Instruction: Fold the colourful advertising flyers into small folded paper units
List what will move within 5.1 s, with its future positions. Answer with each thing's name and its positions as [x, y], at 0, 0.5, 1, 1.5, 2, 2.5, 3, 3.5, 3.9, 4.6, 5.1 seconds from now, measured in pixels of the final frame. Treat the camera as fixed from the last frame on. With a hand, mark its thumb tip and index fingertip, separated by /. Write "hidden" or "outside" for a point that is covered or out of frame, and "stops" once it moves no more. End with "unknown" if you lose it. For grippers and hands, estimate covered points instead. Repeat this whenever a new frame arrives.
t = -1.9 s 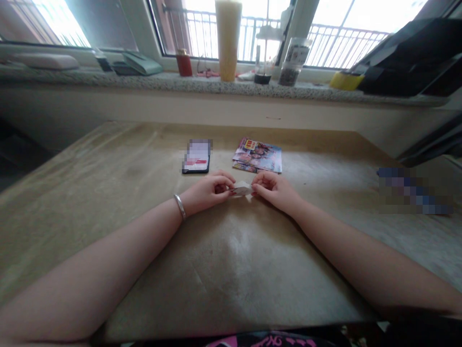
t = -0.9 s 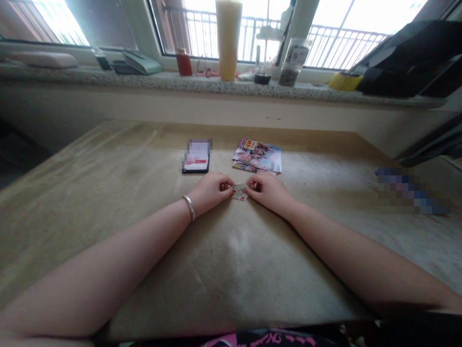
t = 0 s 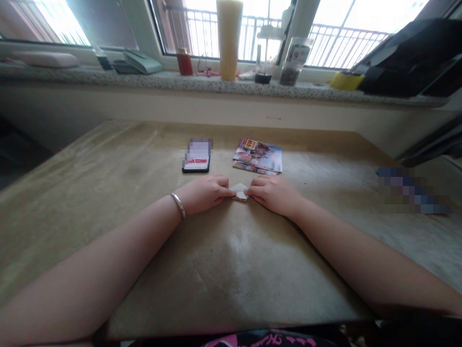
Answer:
left hand: [229, 196]/[236, 198] [226, 198]/[231, 201] [226, 197]/[231, 202] [224, 185]/[226, 190] [234, 195]/[240, 186] [235, 195]/[241, 189] [235, 196]/[239, 190] [235, 199]/[238, 195] [234, 196]/[234, 197] [235, 193]/[234, 189] [238, 198]/[235, 188]
right hand: [250, 194]/[248, 197] [254, 195]/[248, 198] [263, 190]/[256, 193] [249, 197]/[245, 197] [245, 198]/[244, 192] [245, 195]/[239, 184] [245, 194]/[238, 177] [241, 196]/[239, 177] [248, 195]/[247, 187] [248, 194]/[248, 186] [246, 196]/[250, 194]

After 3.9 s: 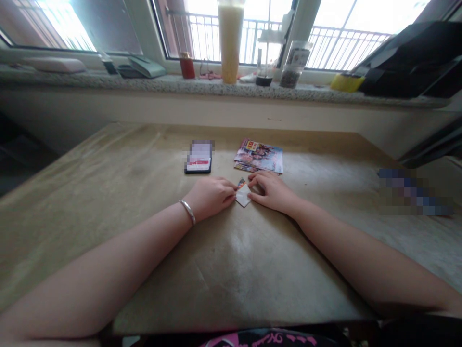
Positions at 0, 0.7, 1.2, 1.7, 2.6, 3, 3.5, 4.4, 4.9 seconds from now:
right hand: [249, 195]/[249, 188] [249, 194]/[250, 187] [247, 196]/[251, 194] [248, 192]/[249, 189] [249, 192]/[241, 194] [250, 193]/[243, 194] [252, 191]/[244, 192] [251, 191]/[243, 194] [257, 193]/[246, 198]

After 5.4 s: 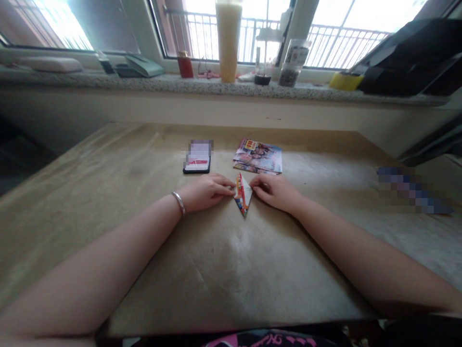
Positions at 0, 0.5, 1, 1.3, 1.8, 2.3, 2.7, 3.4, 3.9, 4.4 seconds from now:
left hand: [228, 194]/[239, 197] [232, 197]/[238, 198] [235, 194]/[236, 189] [235, 194]/[232, 189] [235, 196]/[230, 189] [237, 194]/[238, 188] [231, 186]/[238, 181] [231, 194]/[236, 197] [229, 191]/[236, 191] [233, 195]/[237, 193]
right hand: [256, 190]/[250, 190] [252, 191]/[250, 191] [248, 204]/[242, 196] [242, 208]/[241, 193] [246, 196]/[241, 186] [247, 195]/[252, 193] [253, 187]/[255, 187] [253, 199]/[249, 202] [250, 194]/[247, 196] [247, 195]/[242, 192]

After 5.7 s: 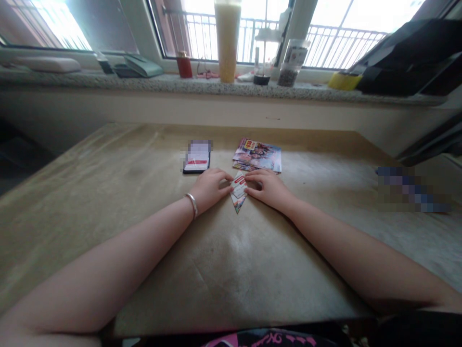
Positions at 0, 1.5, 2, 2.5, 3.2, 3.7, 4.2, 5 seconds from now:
left hand: [233, 188]/[232, 183] [234, 190]/[235, 191] [232, 191]/[236, 194] [231, 192]/[233, 195] [225, 193]/[230, 196] [226, 193]/[230, 195] [234, 201]/[245, 199] [232, 193]/[234, 195]
right hand: [245, 189]/[243, 179] [246, 190]/[241, 190] [247, 191]/[240, 194] [250, 191]/[242, 195] [254, 193]/[247, 196] [248, 195]/[244, 190] [249, 194]/[245, 181] [251, 196]/[248, 193]

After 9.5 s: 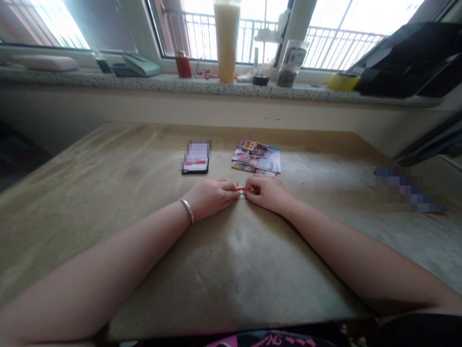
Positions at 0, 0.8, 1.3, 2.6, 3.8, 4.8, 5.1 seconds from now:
left hand: [236, 199]/[240, 195] [235, 198]/[241, 196] [232, 198]/[233, 198] [228, 200]/[226, 201] [233, 202]/[236, 196] [234, 196]/[236, 196] [235, 197]/[231, 197]
right hand: [248, 192]/[248, 194] [250, 194]/[243, 197] [253, 195]/[247, 197] [258, 195]/[253, 198] [252, 197]/[242, 201] [243, 201]/[241, 199] [243, 200]/[242, 199]

